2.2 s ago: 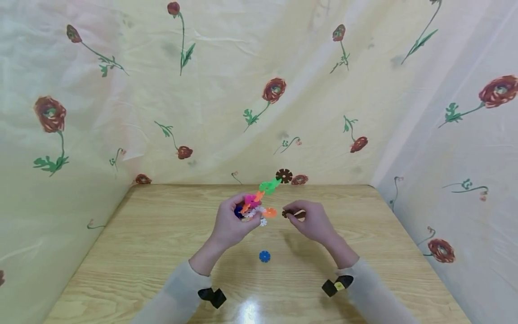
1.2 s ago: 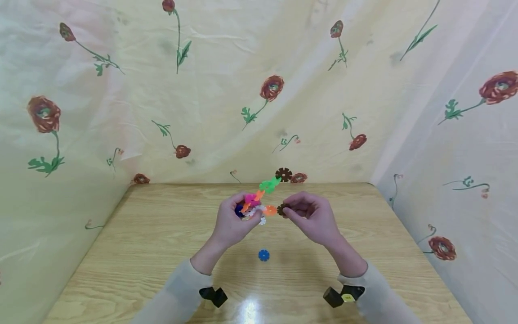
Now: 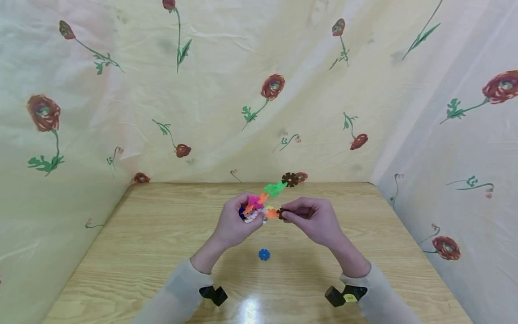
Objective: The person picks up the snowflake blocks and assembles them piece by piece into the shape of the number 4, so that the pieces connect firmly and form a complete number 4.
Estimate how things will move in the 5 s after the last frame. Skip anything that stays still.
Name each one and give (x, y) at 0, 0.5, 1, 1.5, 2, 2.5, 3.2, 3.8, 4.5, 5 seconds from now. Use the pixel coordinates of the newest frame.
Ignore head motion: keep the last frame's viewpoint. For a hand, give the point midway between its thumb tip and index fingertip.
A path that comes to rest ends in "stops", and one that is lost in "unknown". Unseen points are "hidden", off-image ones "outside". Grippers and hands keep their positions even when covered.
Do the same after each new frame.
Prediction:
blue snowflake block: (264, 255) (264, 255) (264, 255) (264, 255) (264, 255) (264, 255) (264, 255) (265, 253) (289, 213) (290, 208)
right hand: (292, 213) (293, 214) (292, 213) (290, 211) (283, 226) (275, 237) (270, 255) (271, 253) (294, 216) (302, 211)

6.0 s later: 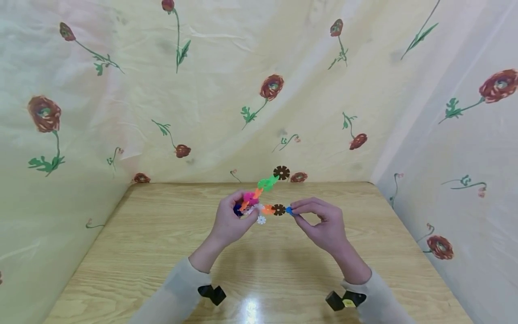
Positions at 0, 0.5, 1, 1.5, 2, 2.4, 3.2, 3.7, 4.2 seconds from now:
white snowflake block: (261, 220) (261, 220) (261, 220) (261, 220) (260, 220) (263, 223) (270, 235) (277, 229) (296, 203)
right hand: (301, 215) (300, 216) (301, 217) (290, 207) (270, 227) (273, 233) (276, 235) (283, 228) (304, 200)

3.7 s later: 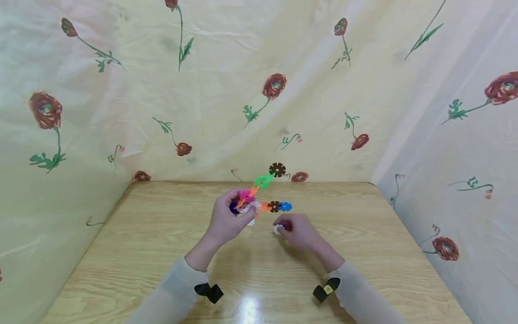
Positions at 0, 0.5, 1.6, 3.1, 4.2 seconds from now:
multicolored snowflake block assembly: (248, 196) (248, 195) (248, 196) (250, 201) (238, 204)
brown snowflake block: (274, 206) (274, 206) (274, 206) (278, 200) (261, 191)
blue snowflake block: (286, 206) (285, 206) (285, 207) (288, 195) (268, 184)
white snowflake block: (278, 229) (298, 203) (296, 206) (295, 191) (275, 175)
right hand: (284, 228) (306, 200) (306, 206) (305, 189) (275, 213)

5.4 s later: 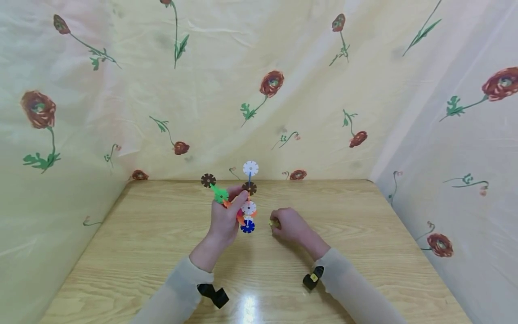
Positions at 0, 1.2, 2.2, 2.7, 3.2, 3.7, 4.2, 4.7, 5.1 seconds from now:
brown snowflake block: (249, 188) (251, 190) (256, 190) (258, 192) (259, 194) (260, 196) (253, 190) stops
blue snowflake block: (250, 178) (252, 180) (258, 181) (260, 181) (260, 184) (262, 186) (255, 180) stops
white snowflake block: (251, 168) (253, 170) (259, 171) (262, 172) (263, 174) (264, 176) (257, 170) stops
yellow snowflake block: (274, 222) (277, 196) (271, 193) (269, 195) (268, 198) (267, 200) (264, 192) stops
left hand: (255, 191) (256, 192) (262, 192) (264, 193) (263, 196) (266, 198) (259, 192) stops
right hand: (281, 225) (287, 198) (281, 195) (280, 198) (279, 201) (280, 203) (273, 203) (258, 231) (262, 233)

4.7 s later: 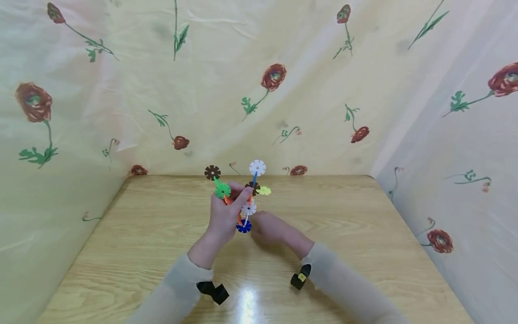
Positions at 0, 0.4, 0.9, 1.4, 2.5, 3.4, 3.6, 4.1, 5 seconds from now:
multicolored snowflake block assembly: (237, 206) (238, 206) (235, 206) (235, 205) (240, 208) (246, 208) (246, 204) (248, 183) (240, 183)
brown snowflake block: (253, 188) (254, 189) (250, 189) (250, 188) (257, 191) (264, 197) (268, 193) (276, 184) (264, 190)
blue snowflake block: (255, 177) (256, 178) (251, 178) (251, 177) (258, 181) (269, 189) (275, 185) (287, 180) (276, 190)
white snowflake block: (257, 167) (259, 168) (254, 167) (253, 167) (261, 171) (274, 179) (282, 176) (299, 176) (289, 189)
yellow snowflake block: (265, 191) (266, 191) (261, 190) (261, 190) (268, 194) (273, 202) (278, 199) (280, 193) (265, 198)
white snowflake block: hidden (261, 227) (260, 228) (267, 208) (279, 193) (283, 203) (287, 203) (283, 203) (266, 204)
left hand: (258, 190) (258, 190) (255, 190) (255, 190) (262, 194) (270, 196) (267, 195) (264, 190) (261, 185)
right hand: (258, 227) (263, 230) (266, 230) (275, 208) (291, 194) (290, 204) (293, 203) (292, 201) (275, 205)

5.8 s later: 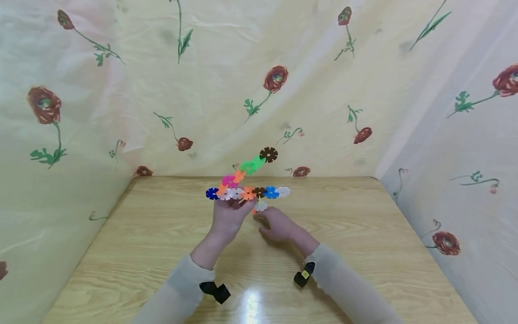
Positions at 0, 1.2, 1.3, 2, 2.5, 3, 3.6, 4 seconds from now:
multicolored snowflake block assembly: (236, 184) (240, 181) (241, 180) (250, 178) (256, 180) (249, 176) (235, 188) (236, 190)
blue snowflake block: (272, 193) (271, 198) (271, 199) (272, 206) (270, 210) (267, 204) (268, 192) (271, 193)
white snowflake block: (283, 192) (282, 201) (282, 202) (281, 211) (277, 217) (274, 210) (279, 190) (281, 192)
orange snowflake block: (255, 212) (281, 190) (283, 184) (272, 189) (272, 195) (267, 190) (257, 182) (258, 183)
left hand: (259, 191) (265, 195) (265, 196) (268, 196) (269, 200) (265, 193) (261, 192) (265, 194)
right hand: (265, 222) (291, 192) (292, 184) (283, 190) (282, 197) (279, 190) (267, 209) (260, 209)

